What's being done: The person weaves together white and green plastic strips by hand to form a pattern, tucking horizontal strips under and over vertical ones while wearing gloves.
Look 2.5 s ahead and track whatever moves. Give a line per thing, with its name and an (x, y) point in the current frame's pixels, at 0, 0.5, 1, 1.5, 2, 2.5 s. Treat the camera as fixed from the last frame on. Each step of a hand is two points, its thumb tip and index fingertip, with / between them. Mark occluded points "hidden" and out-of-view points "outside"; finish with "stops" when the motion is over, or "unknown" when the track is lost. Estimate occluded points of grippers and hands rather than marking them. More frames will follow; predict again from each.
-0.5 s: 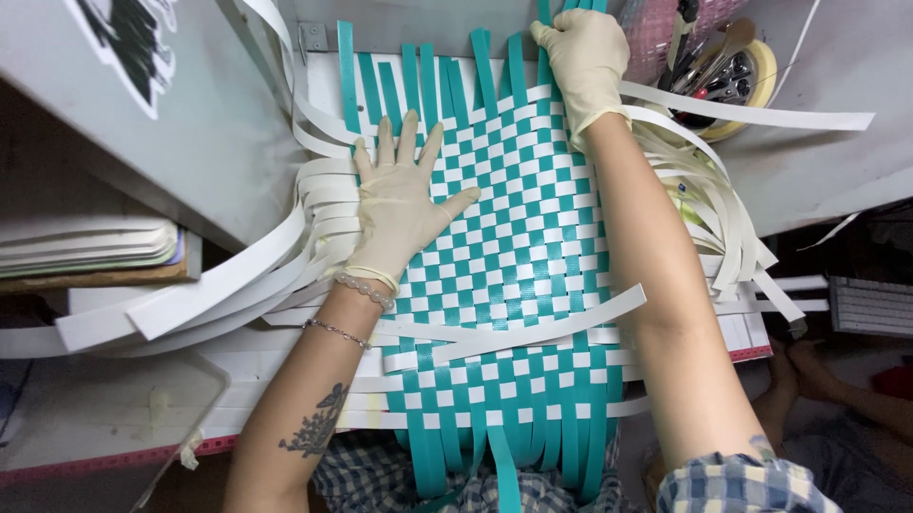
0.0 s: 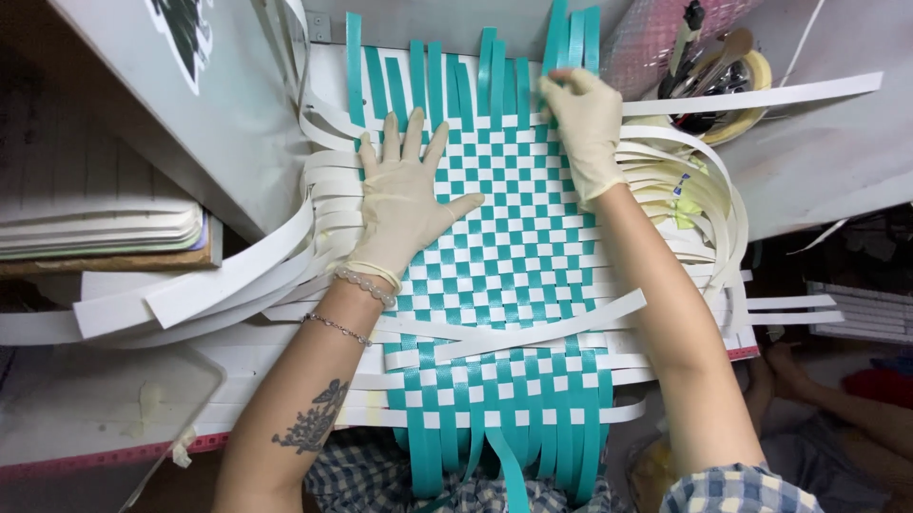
green plastic strip: (524, 88) (528, 87) (528, 79) (520, 62) (506, 78) (518, 78)
right hand: (538, 78)/(546, 69) (507, 109)/(548, 118) (515, 50)/(555, 75) (502, 78)/(536, 50) (484, 104)/(515, 110) (506, 87)/(528, 116)

